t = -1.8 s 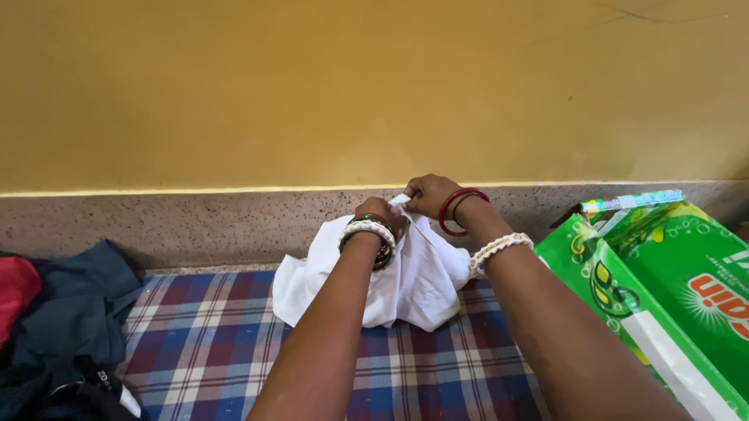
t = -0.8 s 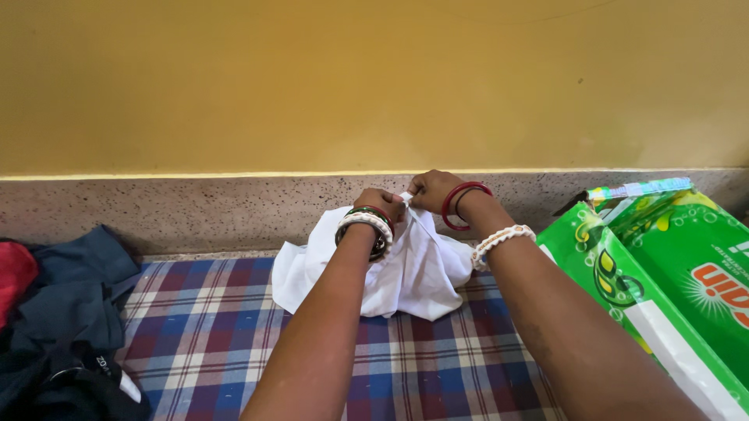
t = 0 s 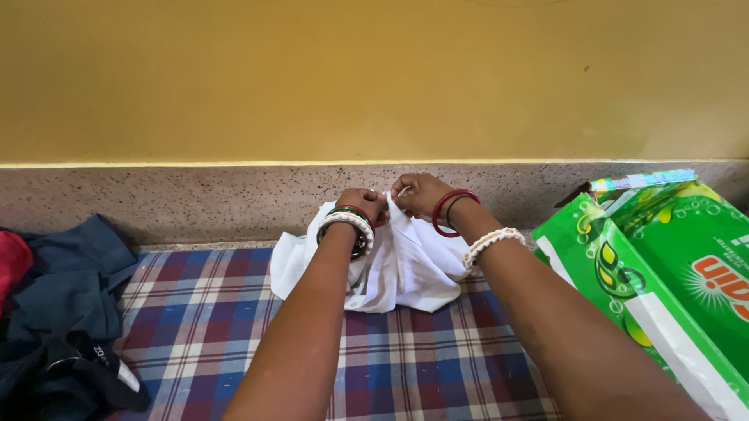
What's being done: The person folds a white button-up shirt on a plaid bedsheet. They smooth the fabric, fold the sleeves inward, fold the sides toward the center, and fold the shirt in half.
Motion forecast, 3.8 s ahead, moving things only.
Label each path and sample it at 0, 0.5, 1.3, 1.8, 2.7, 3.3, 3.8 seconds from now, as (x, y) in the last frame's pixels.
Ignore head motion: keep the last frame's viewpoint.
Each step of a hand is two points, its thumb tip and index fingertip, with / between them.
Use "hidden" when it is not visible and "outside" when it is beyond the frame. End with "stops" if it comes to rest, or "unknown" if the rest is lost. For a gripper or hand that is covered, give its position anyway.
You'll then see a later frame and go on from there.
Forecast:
left hand: (385, 198)/(388, 206) (378, 193)/(382, 202) (379, 191)/(381, 192) (388, 189)/(386, 190) (383, 200)/(382, 198) (392, 211)/(377, 208) (384, 192)/(377, 198)

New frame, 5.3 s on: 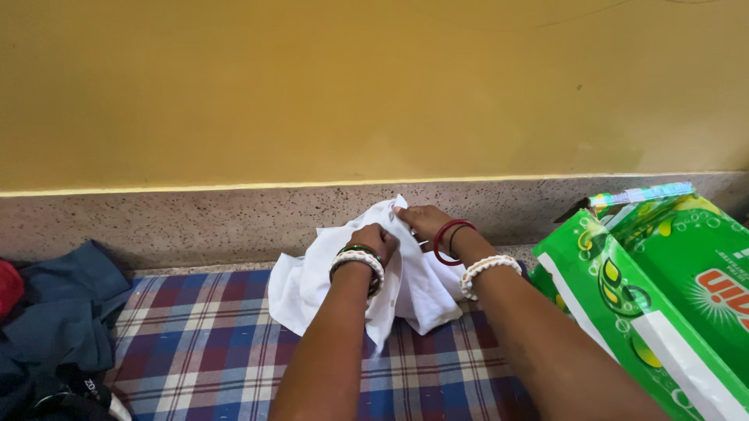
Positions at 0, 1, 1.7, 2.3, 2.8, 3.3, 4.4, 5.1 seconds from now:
white button-up shirt: (382, 276) (387, 281) (388, 277) (395, 254) (391, 275) (387, 276) (385, 279) (383, 280)
left hand: (394, 242)/(386, 243) (407, 264)/(396, 273) (397, 221)/(392, 221) (398, 170)/(389, 174) (404, 225)/(397, 232) (408, 227)/(402, 236) (397, 224)/(395, 232) (394, 213)/(390, 233)
right hand: (399, 215)/(399, 227) (420, 211)/(422, 208) (405, 212)/(408, 215) (418, 158)/(422, 150) (414, 216)/(417, 209) (415, 220)/(416, 215) (411, 218)/(412, 224) (396, 225)/(399, 223)

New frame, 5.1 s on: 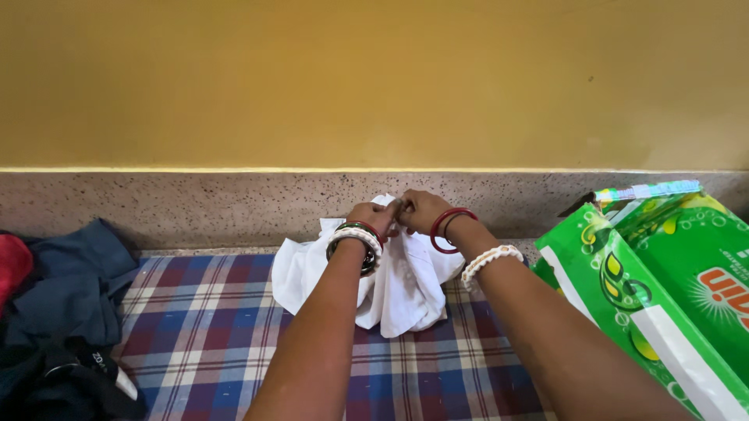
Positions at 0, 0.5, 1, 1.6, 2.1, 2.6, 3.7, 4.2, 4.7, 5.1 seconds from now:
white button-up shirt: (384, 270) (383, 268) (382, 266) (383, 268) (383, 268) (385, 264) (384, 258) (378, 253) stops
left hand: (398, 203)/(393, 223) (388, 204)/(386, 210) (387, 207)/(387, 203) (386, 207)/(384, 204) (388, 212)/(382, 205) (399, 223)/(400, 233) (408, 228)/(395, 230) (374, 209)/(365, 214) (379, 202)/(372, 212) (375, 201)/(370, 211)
right hand: (400, 215)/(403, 213) (397, 215)/(398, 209) (400, 219)/(399, 208) (398, 218)/(399, 214) (399, 210)/(402, 215) (403, 210)/(404, 214) (402, 207)/(404, 213) (407, 220)/(414, 219) (413, 218)/(422, 216) (404, 223)/(411, 227)

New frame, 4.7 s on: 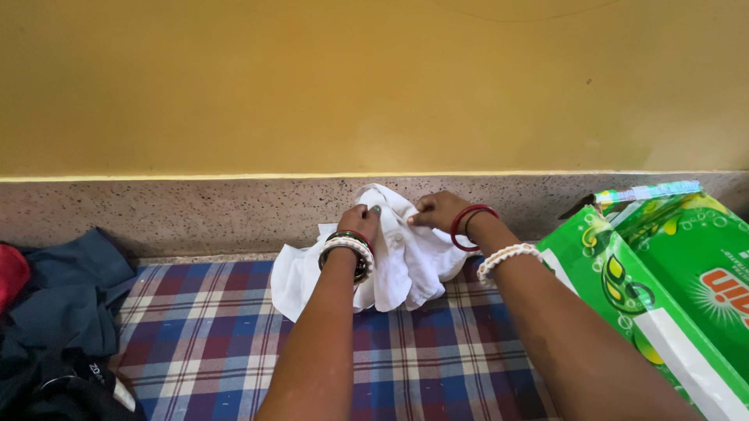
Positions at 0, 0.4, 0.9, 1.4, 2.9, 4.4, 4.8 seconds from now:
left hand: (377, 207)/(370, 218) (373, 207)/(369, 217) (363, 204)/(365, 211) (357, 203)/(359, 206) (403, 225)/(399, 234) (402, 209)/(402, 218) (395, 213)/(397, 223)
right hand: (412, 223)/(421, 221) (403, 228)/(410, 232) (411, 210)/(410, 211) (397, 229)/(400, 233) (412, 216)/(407, 206) (413, 207)/(414, 205) (414, 208)/(409, 208)

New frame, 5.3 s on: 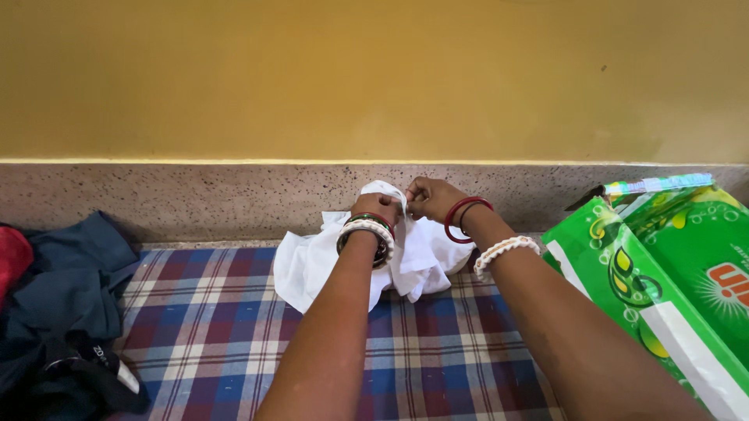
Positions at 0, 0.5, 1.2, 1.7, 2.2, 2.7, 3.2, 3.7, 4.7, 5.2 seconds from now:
white button-up shirt: (390, 250) (391, 250) (391, 250) (391, 250) (392, 251) (390, 250) (389, 257) (386, 253) (387, 258) (405, 265)
left hand: (398, 203)/(399, 209) (405, 195)/(402, 210) (400, 196)/(399, 198) (397, 197)/(395, 198) (402, 201)/(398, 198) (387, 213)/(372, 183) (405, 225)/(422, 221) (377, 240)/(374, 204) (420, 211)/(427, 192) (429, 208)/(441, 205)
right hand: (408, 208)/(409, 202) (406, 207)/(409, 201) (412, 209)/(411, 200) (408, 207)/(407, 199) (413, 199)/(413, 207) (415, 206)/(413, 212) (414, 202)/(415, 208) (426, 216)/(408, 211) (428, 179)/(414, 202) (449, 168)/(437, 167)

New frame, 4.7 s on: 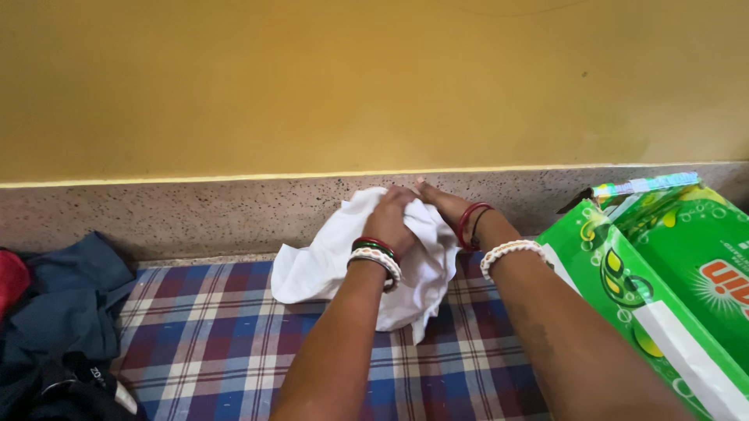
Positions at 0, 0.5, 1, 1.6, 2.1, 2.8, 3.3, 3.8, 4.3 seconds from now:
white button-up shirt: (382, 264) (400, 271) (400, 281) (399, 292) (399, 285) (401, 289) (398, 291) (407, 276) (399, 274)
left hand: (412, 217)/(418, 198) (421, 213)/(433, 211) (393, 242)/(390, 217) (372, 194)/(379, 205) (377, 219)/(371, 231) (362, 183)/(370, 173) (353, 183)/(360, 172) (409, 226)/(403, 207) (339, 174)/(341, 160)
right hand: (420, 186)/(407, 209) (440, 175)/(428, 174) (393, 192)/(383, 205) (401, 196)/(391, 207) (416, 171)/(407, 180) (399, 166)/(389, 169) (404, 219)/(401, 206) (452, 150)/(454, 147) (434, 204)/(437, 198)

